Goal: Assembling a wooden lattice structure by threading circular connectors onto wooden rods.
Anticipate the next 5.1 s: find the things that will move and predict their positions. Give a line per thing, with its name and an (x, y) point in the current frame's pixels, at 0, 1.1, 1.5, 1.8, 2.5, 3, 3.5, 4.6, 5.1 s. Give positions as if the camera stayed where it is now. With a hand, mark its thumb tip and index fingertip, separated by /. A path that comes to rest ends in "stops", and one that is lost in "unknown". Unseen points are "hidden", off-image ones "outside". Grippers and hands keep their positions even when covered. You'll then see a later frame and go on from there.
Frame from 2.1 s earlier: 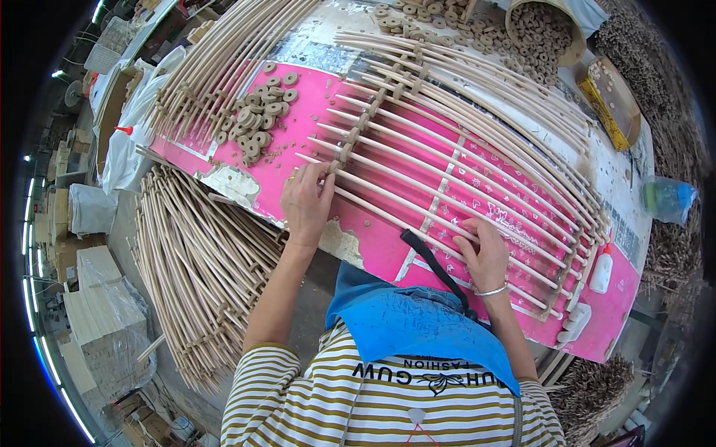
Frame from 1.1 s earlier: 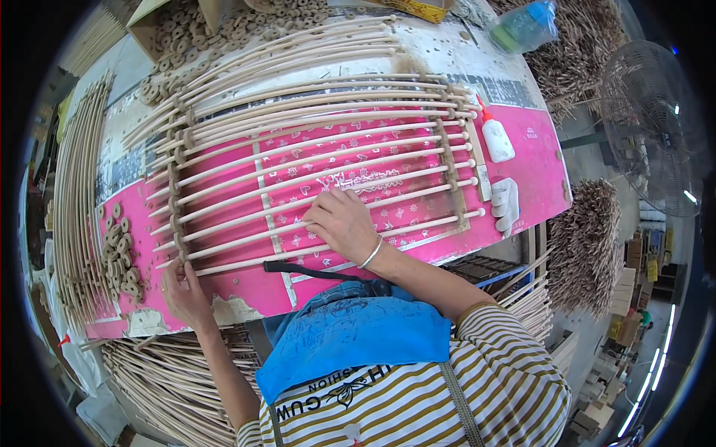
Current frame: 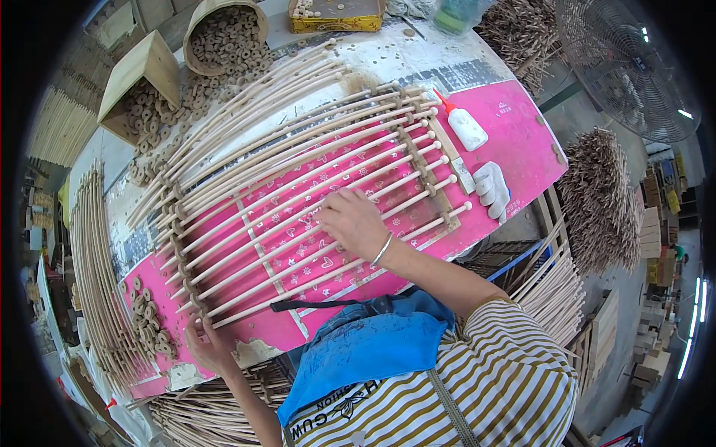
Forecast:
first pair of wooden rods with rings: (327, 263) (290, 279) (289, 283) (283, 285) (283, 285) (285, 285) (279, 291) (284, 283) (319, 260)
brown ring connector: hidden hidden hidden hidden hidden (182, 338) (191, 340) (215, 327) (210, 330)
left hand: (203, 318)/(194, 315) (204, 304)/(193, 287) (201, 307)/(193, 293) (180, 336)/(173, 330) (171, 338)/(160, 339) (180, 343)/(177, 340) (190, 344)/(187, 342) (217, 330)/(213, 330) (213, 332)/(209, 330)
right hand: (321, 227)/(320, 219) (340, 215)/(336, 210) (340, 216)/(335, 210) (351, 258)/(346, 252) (437, 299)/(428, 301) (342, 275)/(334, 266) (340, 270)/(338, 266) (331, 268)/(333, 260) (321, 274)/(323, 266)

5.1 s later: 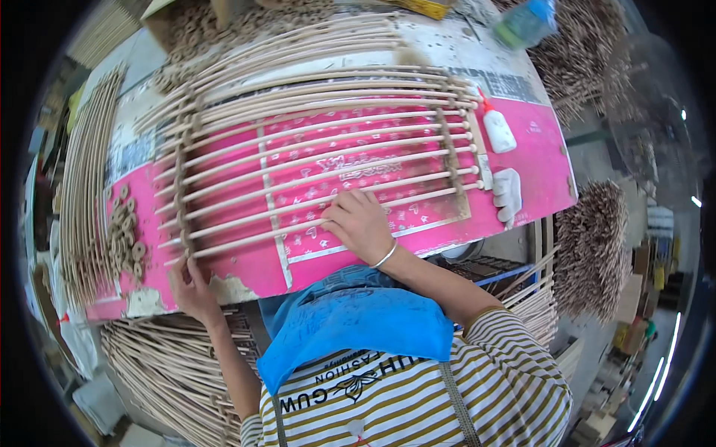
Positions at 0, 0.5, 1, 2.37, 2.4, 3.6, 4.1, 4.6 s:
first pair of wooden rods with rings: (324, 212) (333, 210) (332, 207) (298, 217) (296, 216) (283, 212) (285, 200) (287, 206)
left hand: (190, 260)/(186, 257) (188, 257)/(185, 253) (186, 255)/(183, 253) (210, 233)/(204, 226) (218, 232)/(213, 224) (279, 227)/(279, 208) (281, 215)/(282, 194) (294, 219)/(286, 202)
right hand: (325, 226)/(329, 217) (324, 223)/(325, 213) (349, 198)/(351, 192) (373, 207)/(370, 193) (371, 210)/(369, 197) (368, 199)/(359, 188) (366, 189)/(361, 178) (361, 198)/(358, 180)

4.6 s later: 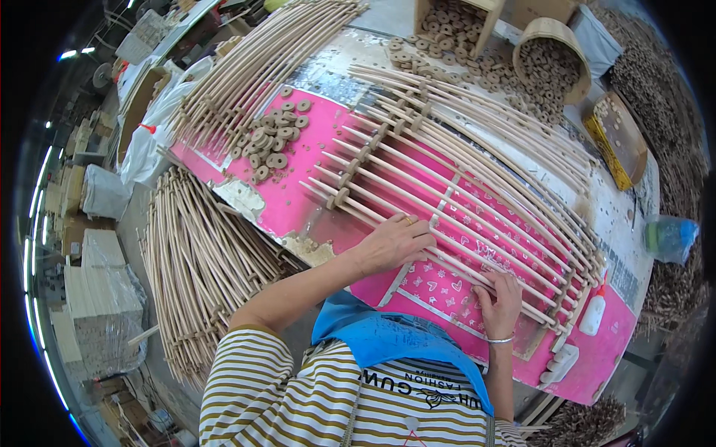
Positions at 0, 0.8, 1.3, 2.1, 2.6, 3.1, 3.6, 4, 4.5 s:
first pair of wooden rods with rings: (432, 251) (317, 233) (138, 279) (164, 280) (159, 273) hidden hidden hidden hidden
left hand: (423, 261)/(429, 245) (316, 239)/(319, 231) (143, 291)/(142, 294) (174, 277)/(174, 279) (163, 277)/(159, 277) (405, 239)/(420, 223) (419, 242)/(431, 229) (413, 236)/(426, 219) (417, 231)/(444, 217)
right hand: (478, 289)/(488, 276) (462, 236)/(463, 210) (365, 254)/(352, 244) (393, 253)/(385, 240) (424, 278)/(421, 267) (480, 256)/(482, 245) (481, 250)/(483, 243) (482, 252)/(483, 245) (479, 263)/(483, 246)

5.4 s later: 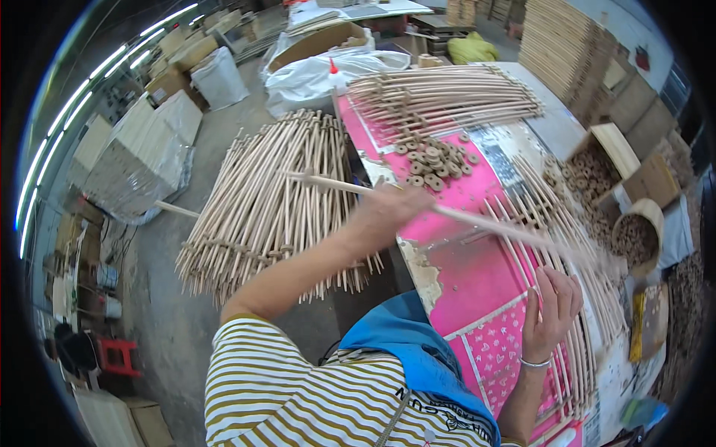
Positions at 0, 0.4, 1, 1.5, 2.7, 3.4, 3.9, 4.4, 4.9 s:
second pair of wooden rods with rings: (436, 209) (229, 149) (227, 185) (225, 194) hidden hidden hidden hidden hidden
wooden support stick: (372, 191) (372, 191) (372, 191) (372, 191) (372, 191) (372, 191) (372, 191) (344, 199) (371, 207)
left hand: (412, 210)/(425, 204) (225, 160)/(225, 162) (233, 183)/(234, 184) (230, 195)/(231, 199) (332, 209)/(335, 210) (345, 213)/(346, 216) (351, 219)/(349, 210) (355, 217)/(349, 207) (350, 219)/(343, 206)
right hand: (537, 290)/(543, 271) (488, 290)/(487, 275) (485, 297)/(485, 281) (482, 295)/(481, 281) (495, 307)/(495, 294) (493, 304)/(493, 290) (392, 207)/(396, 179) (352, 205)/(350, 194) (382, 223)/(380, 205)

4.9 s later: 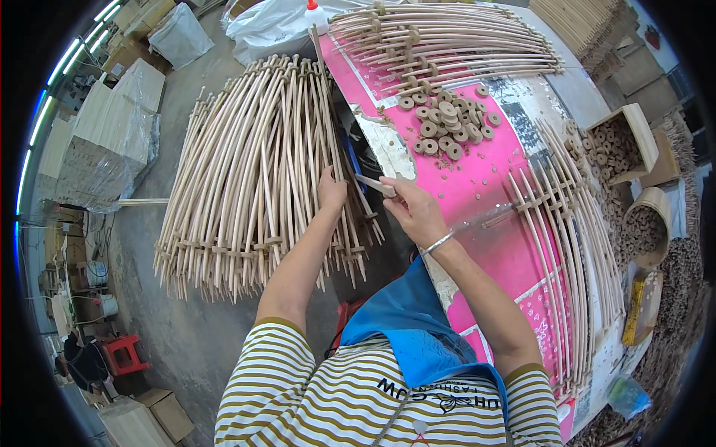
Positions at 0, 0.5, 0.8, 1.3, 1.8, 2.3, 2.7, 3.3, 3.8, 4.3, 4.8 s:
third pair of wooden rods with rings: (562, 268) (562, 268) (562, 268) (562, 268) (555, 293) (550, 289) (554, 288) (543, 264) (278, 167) (305, 167) (314, 168)
left hand: (341, 181)/(332, 165) (334, 187)/(327, 153) (335, 189)/(322, 156) (362, 200)/(367, 192) (534, 280)/(548, 275) (525, 267)/(535, 263) (532, 266)/(553, 262) (509, 250)/(521, 243) (282, 165)/(287, 159) (306, 167)/(309, 165) (319, 170)/(319, 165)
right hand: (388, 201)/(385, 178) (416, 222)/(413, 197) (430, 231)/(427, 209) (524, 294)/(526, 285) (551, 298)/(556, 293) (552, 297)/(555, 296) (543, 305)/(558, 293) (572, 308)/(586, 293) (519, 294)/(523, 280) (516, 301)/(519, 288) (514, 300)/(517, 286)

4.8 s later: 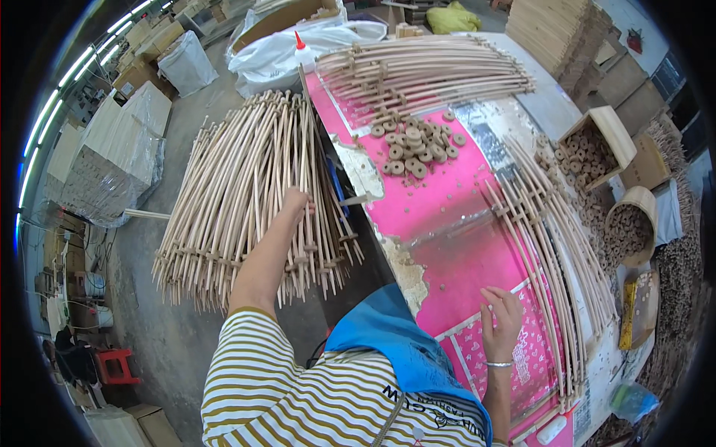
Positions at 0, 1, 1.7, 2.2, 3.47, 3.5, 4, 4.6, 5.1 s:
fourth pair of wooden rods with rings: (547, 282) (547, 282) (538, 298) (499, 284) (289, 207) (289, 208) (295, 206) hidden hidden
left hand: (307, 195)/(308, 191) (336, 180)/(337, 170) (527, 285)/(549, 284) (495, 290)/(513, 283) (292, 200)/(295, 194) (293, 200)/(296, 194) (301, 202)/(298, 192) (289, 162)/(286, 151) (486, 263)/(495, 259)
right hand: (486, 306)/(487, 291) (537, 327)/(543, 318) (544, 326)/(550, 319) (549, 328)/(556, 311) (498, 308)/(498, 296) (498, 309)/(498, 296) (502, 314)/(503, 303) (562, 334)/(567, 327) (550, 316)/(559, 312)

